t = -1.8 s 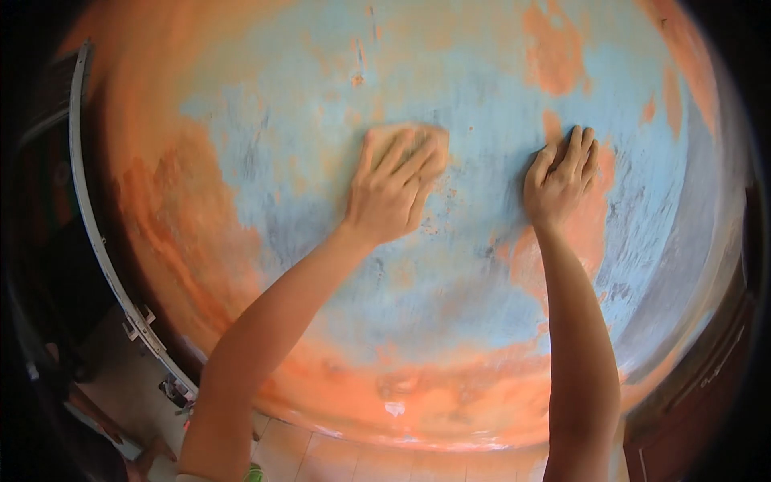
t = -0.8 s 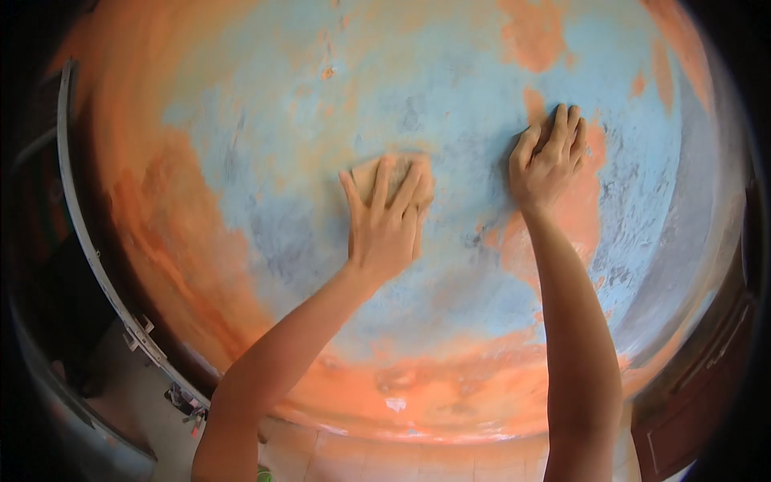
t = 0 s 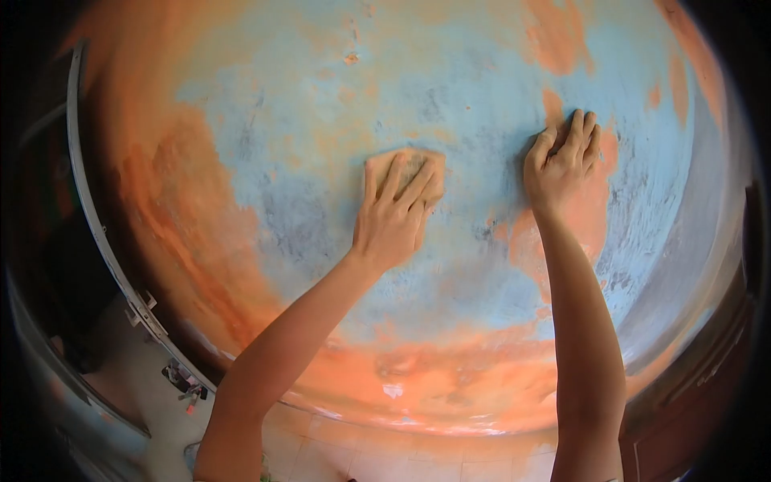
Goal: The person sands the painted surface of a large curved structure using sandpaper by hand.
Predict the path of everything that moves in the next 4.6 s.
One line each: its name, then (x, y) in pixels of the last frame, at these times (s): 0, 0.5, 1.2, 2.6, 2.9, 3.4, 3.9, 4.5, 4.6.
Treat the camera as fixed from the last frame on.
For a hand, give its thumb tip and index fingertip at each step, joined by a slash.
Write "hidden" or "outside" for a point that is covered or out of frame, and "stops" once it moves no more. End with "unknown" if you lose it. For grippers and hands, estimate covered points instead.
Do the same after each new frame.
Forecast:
tan sandpaper sheet: (406, 175) (437, 224) (444, 216) (549, 317) (520, 340) (524, 348) (573, 356) (531, 361) (556, 356)
left hand: (430, 210)/(423, 188) (458, 266)/(455, 227) (425, 279)/(387, 253) (468, 313)/(412, 281) (470, 323)/(417, 288) (493, 340)/(454, 309) (526, 334)/(490, 307) (524, 336)/(490, 311) (524, 337)/(488, 313)
right hand: (549, 131)/(579, 112) (434, 266)/(416, 246) (427, 237)/(439, 197) (534, 319)/(550, 303) (509, 349)/(518, 333) (515, 358)/(528, 345) (555, 352)/(555, 350) (517, 367)/(533, 356) (551, 353)/(553, 352)

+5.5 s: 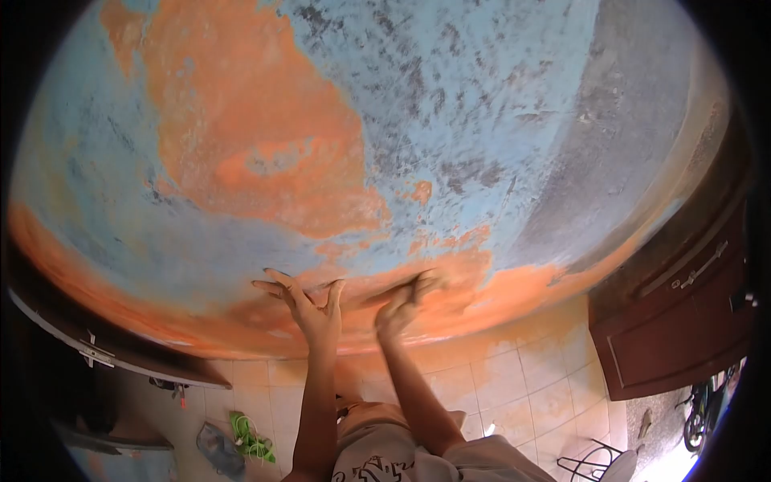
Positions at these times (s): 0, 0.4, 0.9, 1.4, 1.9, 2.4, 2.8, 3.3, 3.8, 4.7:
tan sandpaper sheet: (426, 283) (383, 293) (435, 276) (424, 280) (422, 284) (427, 282) (427, 284) (416, 269) (418, 286) (416, 284)
right hand: (403, 283)/(415, 274) (363, 300)/(392, 282) (409, 280)/(430, 271) (398, 286)/(425, 272) (397, 287)/(415, 269) (402, 291)/(421, 273) (403, 286)/(423, 269) (393, 284)/(408, 263) (394, 292)/(413, 274) (393, 294)/(412, 276)

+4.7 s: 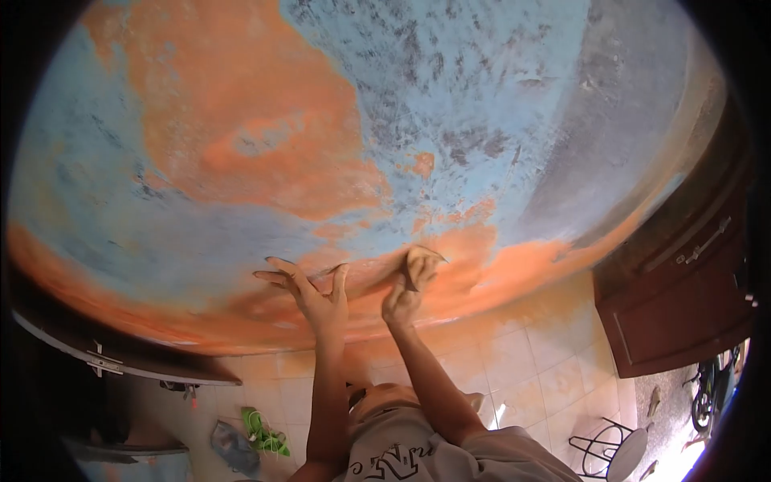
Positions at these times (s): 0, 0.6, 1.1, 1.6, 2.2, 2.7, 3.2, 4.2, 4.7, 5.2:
tan sandpaper sheet: (422, 264) (415, 242) (431, 263) (433, 232) (430, 255) (426, 252) (425, 253) (420, 261) (416, 247) (421, 247)
right hand: (399, 276)/(417, 256) (393, 261)/(410, 235) (410, 268)/(424, 248) (405, 252)/(427, 227) (407, 269)/(423, 246) (401, 265)/(423, 244) (394, 265)/(417, 244) (399, 275)/(414, 255) (391, 267)/(409, 244) (397, 261)/(415, 243)

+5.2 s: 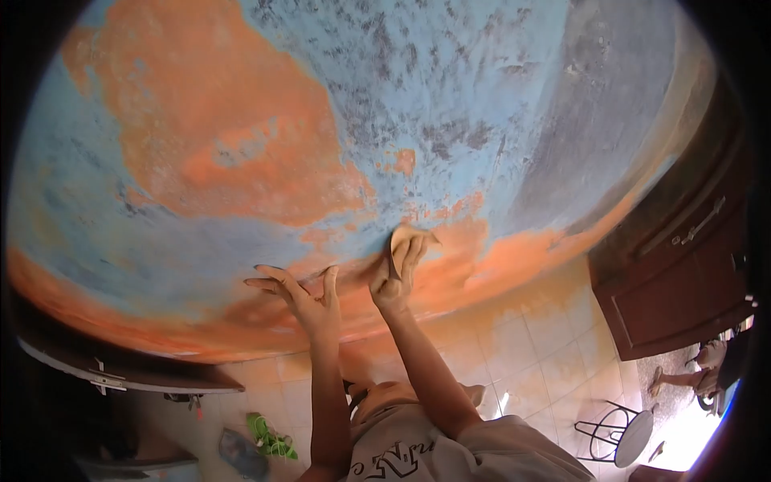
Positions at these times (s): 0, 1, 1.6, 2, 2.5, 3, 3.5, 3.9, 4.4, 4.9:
tan sandpaper sheet: (411, 245) (408, 252) (409, 259) (418, 257) (431, 257) (427, 232) (427, 253) (431, 246) (425, 263) (425, 248)
right hand: (388, 261)/(404, 241) (384, 272)/(399, 246) (386, 270)/(401, 253) (395, 269)/(411, 251) (408, 270)/(426, 250) (398, 253)/(419, 229) (401, 266)/(418, 246) (408, 254)/(422, 235) (402, 275)/(420, 257) (402, 261)/(421, 238)

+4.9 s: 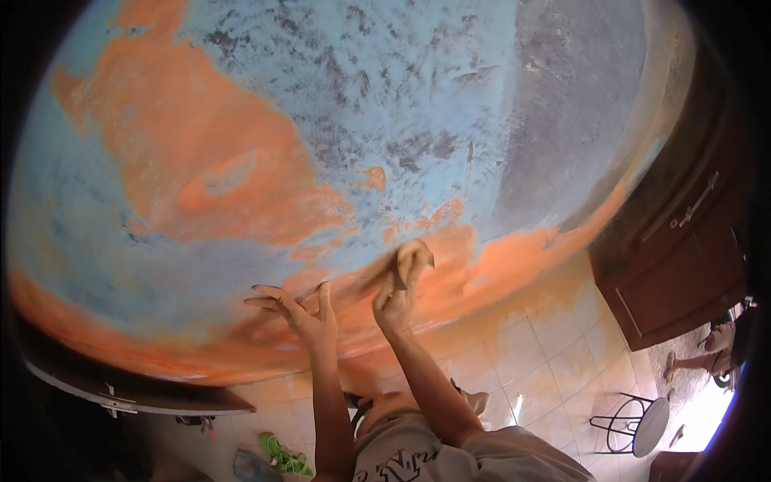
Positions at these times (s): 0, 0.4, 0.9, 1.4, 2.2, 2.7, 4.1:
tan sandpaper sheet: (412, 259) (426, 264) (424, 269) (386, 285) (415, 257) (380, 290) (387, 284)
left hand: (328, 282)/(257, 281) (327, 284)/(256, 284) (326, 285)/(256, 285) (324, 284)/(256, 283) (323, 293)/(262, 287) (322, 296)/(262, 282) (260, 291)/(256, 297)
right hand: (391, 274)/(407, 250) (403, 277)/(420, 257) (403, 277)/(420, 261) (358, 303)/(365, 278) (381, 276)/(400, 255) (362, 306)/(377, 284) (375, 285)/(379, 288)

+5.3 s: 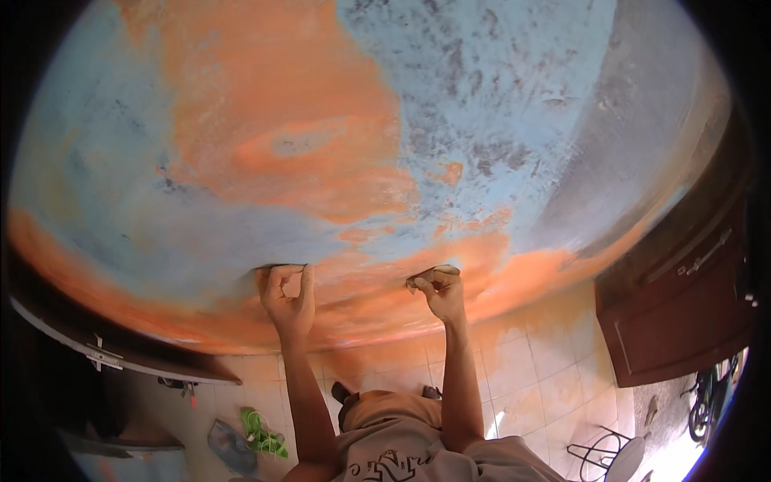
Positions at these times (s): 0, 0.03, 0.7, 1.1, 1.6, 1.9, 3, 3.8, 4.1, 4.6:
tan sandpaper sheet: (434, 277) (428, 279) (447, 275) (445, 272) (414, 281) (410, 284) (399, 291) (395, 293) (397, 289) (410, 286)
left hand: (309, 271)/(300, 276) (309, 271)/(299, 275) (324, 275)/(306, 274) stops
right hand: (414, 280)/(413, 282) (407, 282)/(405, 284) (431, 280)/(428, 279) (432, 278)/(426, 279) (408, 286)/(401, 287) (404, 287)/(398, 290) (386, 293)/(381, 297) (384, 296)/(379, 296) (394, 292)/(387, 294) (399, 289)/(394, 292)

